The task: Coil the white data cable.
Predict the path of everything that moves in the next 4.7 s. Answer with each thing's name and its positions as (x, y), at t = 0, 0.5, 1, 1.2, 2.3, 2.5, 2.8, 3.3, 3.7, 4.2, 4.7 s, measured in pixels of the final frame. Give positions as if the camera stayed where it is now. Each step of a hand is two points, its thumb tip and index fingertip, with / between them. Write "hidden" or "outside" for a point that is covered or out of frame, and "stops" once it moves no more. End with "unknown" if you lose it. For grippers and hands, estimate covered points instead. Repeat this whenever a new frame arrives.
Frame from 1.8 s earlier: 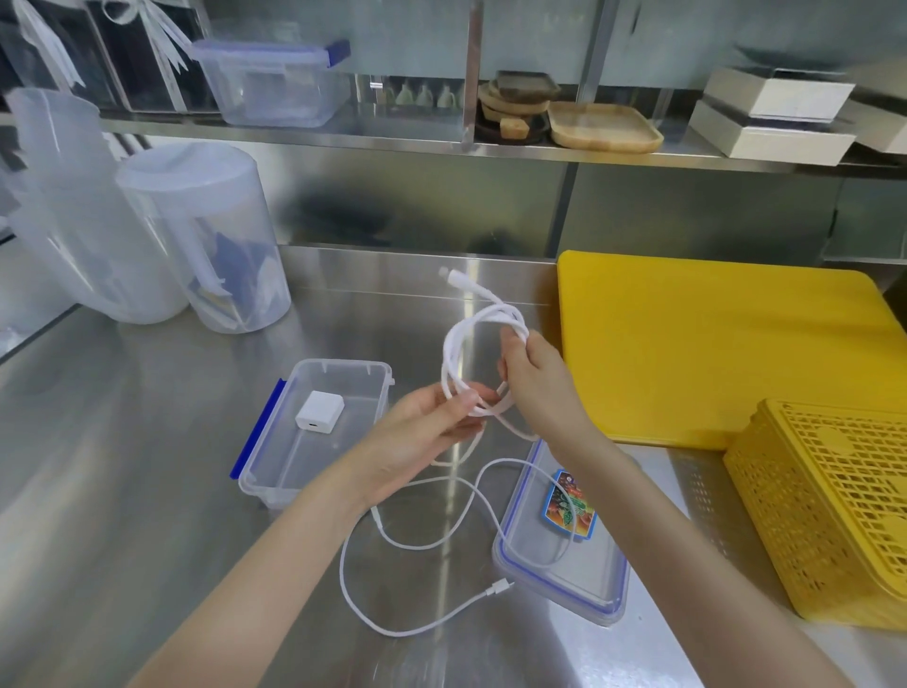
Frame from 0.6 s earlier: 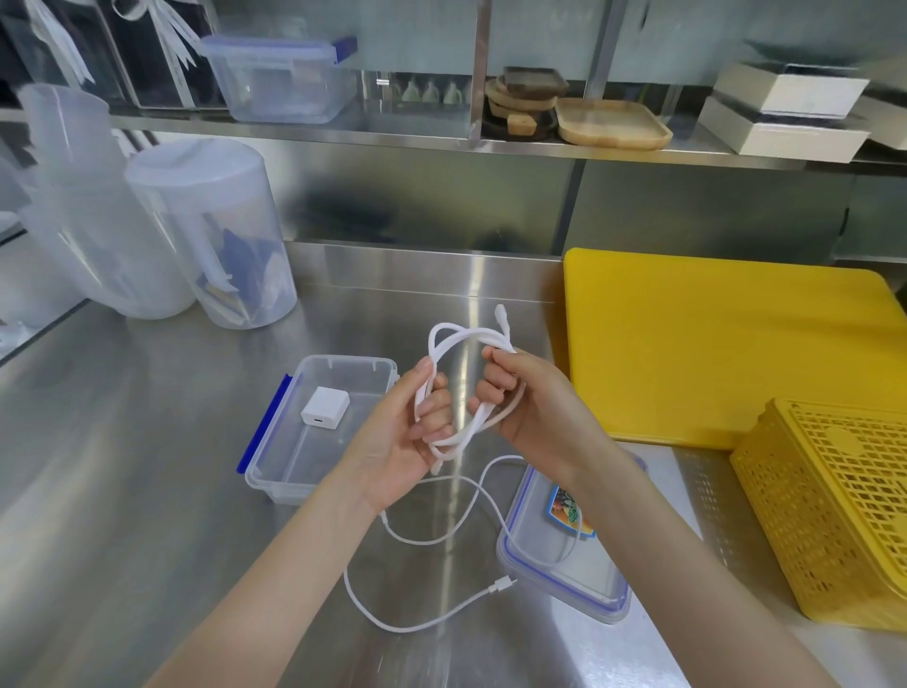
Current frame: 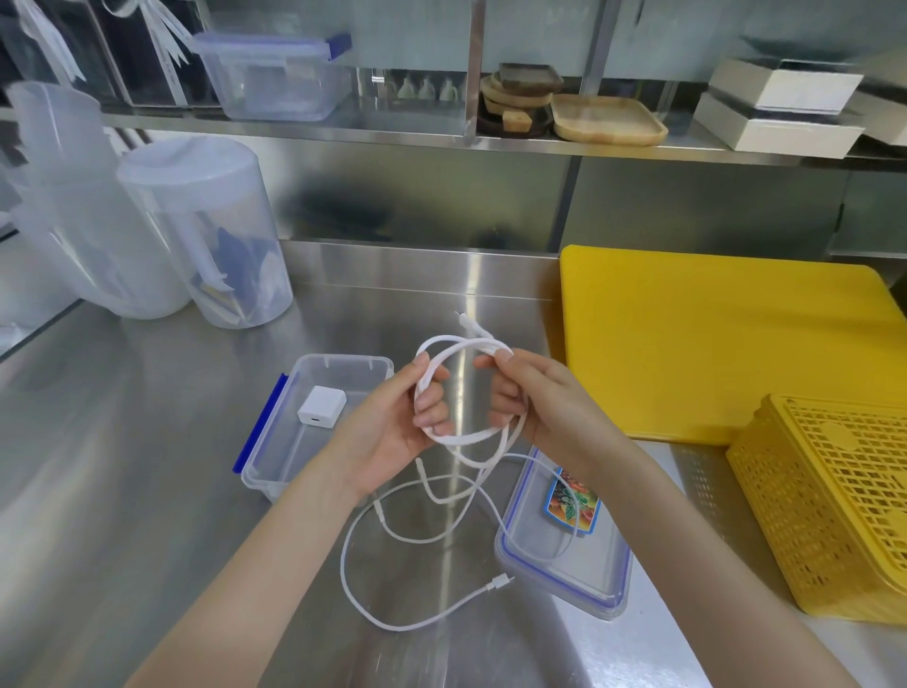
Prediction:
white data cable: (465, 390) (453, 413) (455, 454) (456, 453) (444, 385) (448, 381) (454, 394) (456, 422) (462, 413) (472, 427) (462, 420)
left hand: (431, 355)/(447, 376) (427, 354)/(447, 402) (431, 348)/(466, 443) (472, 395)/(463, 436) (411, 327)/(401, 363) (415, 341)/(419, 368) (412, 365)/(460, 390) (436, 354)/(452, 412) (447, 359)/(477, 403) (470, 366)/(473, 413) (458, 374)/(484, 398)
right hand: (491, 352)/(469, 367) (484, 387)/(462, 400) (469, 416)/(467, 436) (472, 412)/(472, 432) (472, 398)/(466, 405) (478, 388)/(472, 398) (483, 371)/(477, 390) (497, 361)/(484, 356) (472, 394)/(468, 400) (473, 394)/(468, 406) (476, 380)/(471, 385)

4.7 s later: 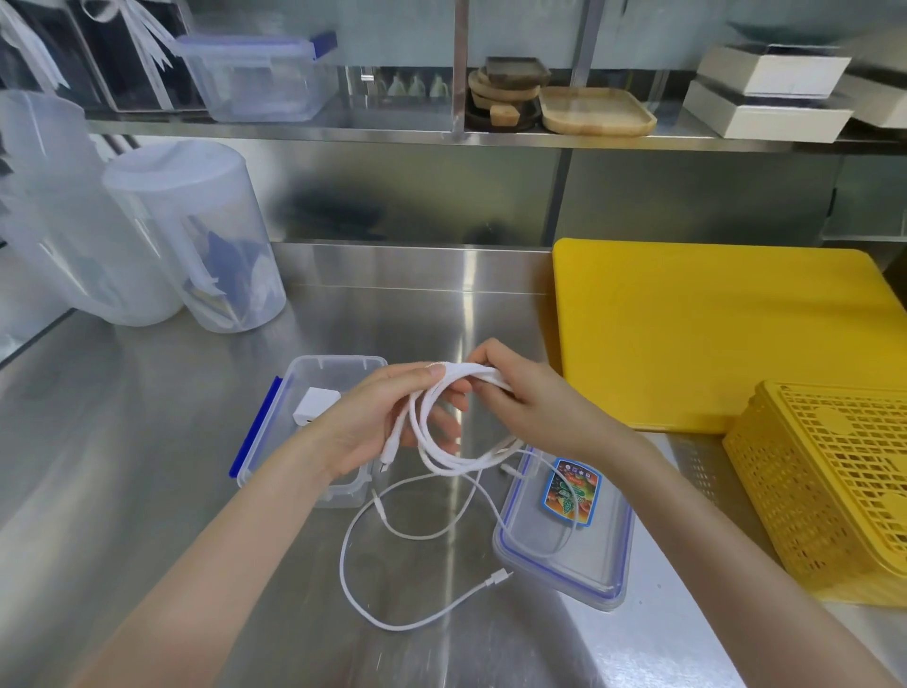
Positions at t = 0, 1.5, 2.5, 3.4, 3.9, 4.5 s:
white data cable: (453, 417) (460, 393) (426, 364) (446, 353) (440, 365) (432, 354)
left hand: (448, 370)/(475, 394) (443, 338)/(447, 371) (379, 323)/(387, 358) (415, 333)/(423, 353) (412, 335)/(438, 337) (414, 330)/(419, 343)
right hand: (467, 376)/(463, 382) (480, 349)/(487, 337) (517, 336)/(494, 350) (459, 375)/(456, 369) (456, 360)/(470, 379) (434, 399)/(438, 386)

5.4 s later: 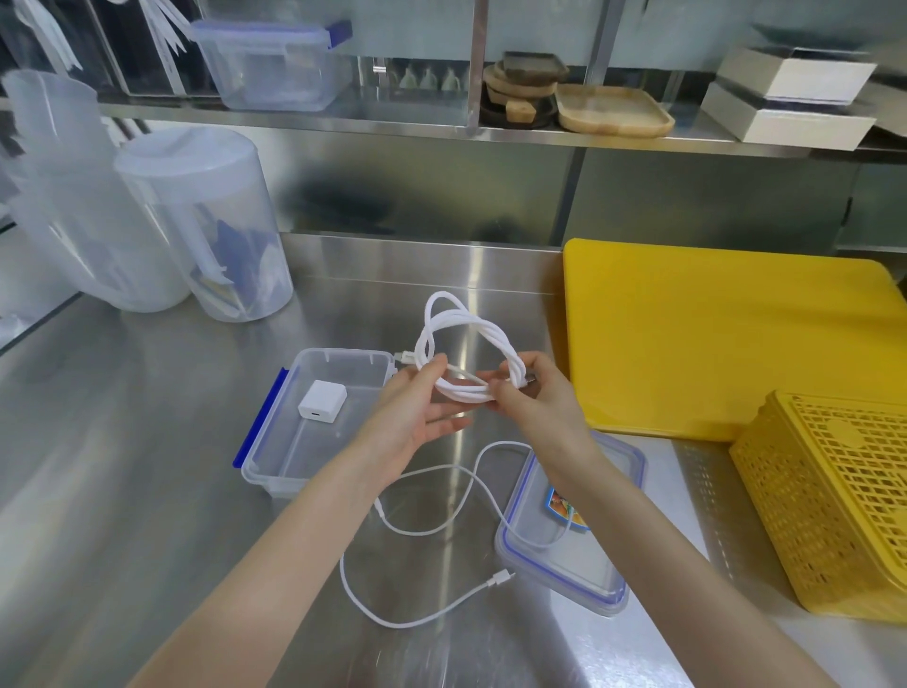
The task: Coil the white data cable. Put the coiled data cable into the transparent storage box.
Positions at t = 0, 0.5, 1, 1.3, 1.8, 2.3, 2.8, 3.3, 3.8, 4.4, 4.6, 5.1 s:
white data cable: (465, 352) (487, 373) (481, 368) (479, 378) (486, 382) (460, 388) (444, 386) (421, 371) (329, 381) (300, 412) (305, 423) (316, 448)
left hand: (448, 355)/(461, 365) (463, 386)/(488, 382) (453, 375)/(450, 355) (444, 368)/(467, 372) (473, 394)/(463, 389) (411, 360)/(436, 362) (425, 392)/(434, 355) (397, 369)/(411, 342) (319, 384)/(322, 378) (298, 415)/(301, 407) (303, 424)/(308, 417) (303, 444)/(317, 439)
right hand: (490, 380)/(496, 366) (508, 385)/(500, 367) (513, 379)/(496, 369) (514, 383)/(495, 376) (507, 377)/(493, 374) (494, 363)/(509, 341) (472, 352)/(460, 357) (443, 379)/(448, 371) (383, 394)/(381, 380) (352, 414)/(363, 392) (358, 417)/(366, 401) (365, 432)/(362, 417)

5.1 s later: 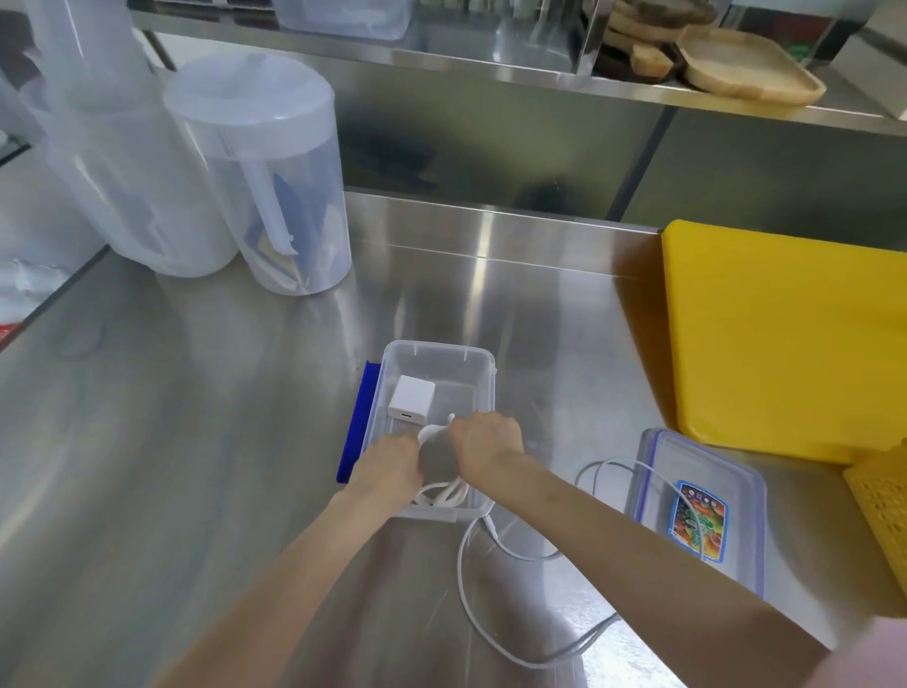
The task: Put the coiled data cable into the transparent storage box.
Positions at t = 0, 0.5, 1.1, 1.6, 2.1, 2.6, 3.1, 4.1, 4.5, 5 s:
white data cable: (442, 475) (454, 471) (465, 489) stops
white data cable: (539, 559) (539, 559) (539, 559) (553, 558) (589, 525) (613, 479) (592, 465) (546, 425) (582, 295) (540, 372)
left hand: (403, 454)/(411, 444) (438, 450)/(445, 433) (561, 525)/(555, 499) (546, 565)/(541, 540) (587, 494)/(582, 497) (571, 364)/(609, 367) (586, 346)/(623, 378) (477, 262)/(495, 254) (395, 194)/(408, 184) (445, 234)/(469, 222)
right hand: (473, 446)/(462, 425) (478, 442)/(465, 414) (592, 532)/(571, 499) (580, 545)/(571, 535) (623, 483)/(622, 479) (643, 380)/(654, 392) (666, 305)/(652, 318) (584, 375)/(529, 391) (603, 387)/(586, 391) (575, 419)/(559, 433)

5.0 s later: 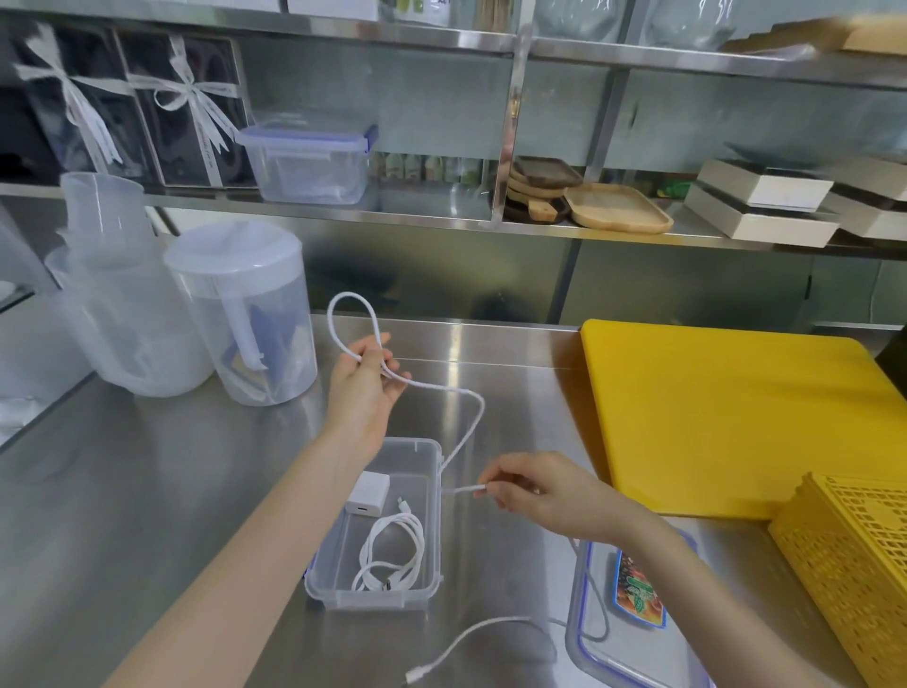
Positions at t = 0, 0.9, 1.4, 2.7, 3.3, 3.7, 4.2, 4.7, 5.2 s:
white data cable: (461, 447) (501, 396) (504, 408) (508, 471) (513, 471) (470, 444) (479, 469) (497, 494) (487, 518)
left hand: (377, 344)/(392, 334) (468, 349)/(490, 349) (474, 326)/(519, 313) (509, 387)/(521, 422) (474, 377)/(497, 400) (415, 357)/(437, 368) (448, 357)/(462, 362) (509, 402)/(522, 441) (526, 432)/(509, 469)
right hand: (486, 482)/(474, 495) (496, 389)/(501, 397) (524, 362)/(498, 387) (513, 380)/(527, 398) (518, 372)/(546, 347) (486, 406)/(467, 422) (545, 395)/(529, 397) (510, 421)/(500, 418) (498, 436)/(493, 390)

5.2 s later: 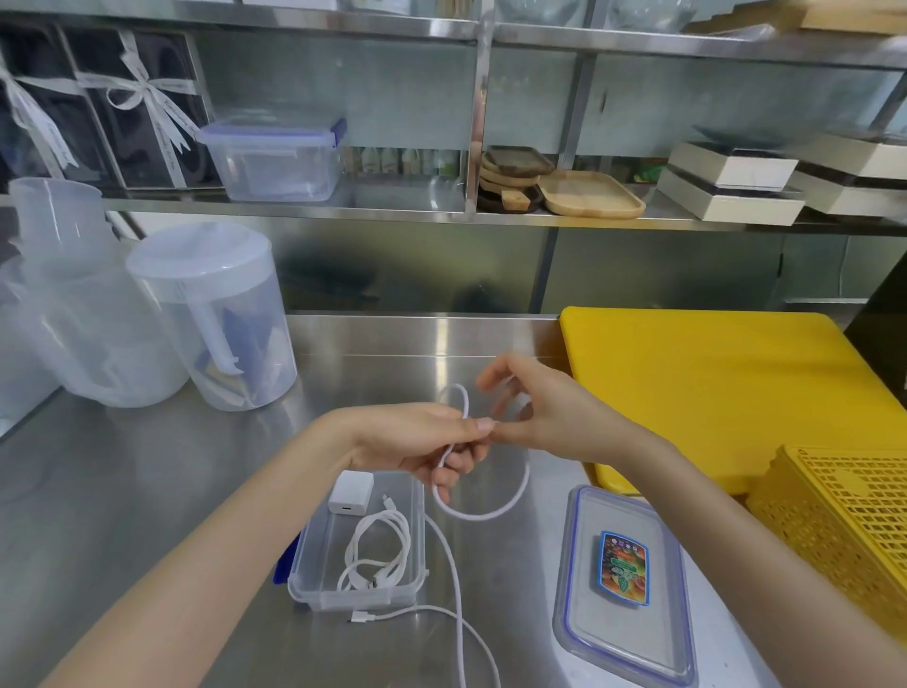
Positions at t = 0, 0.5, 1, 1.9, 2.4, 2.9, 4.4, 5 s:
white data cable: (461, 511) (461, 464) (486, 447) (470, 447) (486, 467) (475, 417) (485, 462) (492, 485)
left hand: (499, 422)/(483, 460) (453, 378)/(466, 400) (453, 361)/(456, 382) (440, 351)/(447, 382) (463, 350)/(452, 396) (395, 327)/(403, 369) (457, 355)/(446, 400) (495, 432)/(521, 444)
right hand: (472, 427)/(465, 382) (480, 410)/(469, 413) (492, 375)/(467, 380) (503, 355)/(482, 361) (484, 362)/(470, 382) (484, 355)/(474, 375) (483, 366)/(473, 386) (487, 356)/(467, 406)

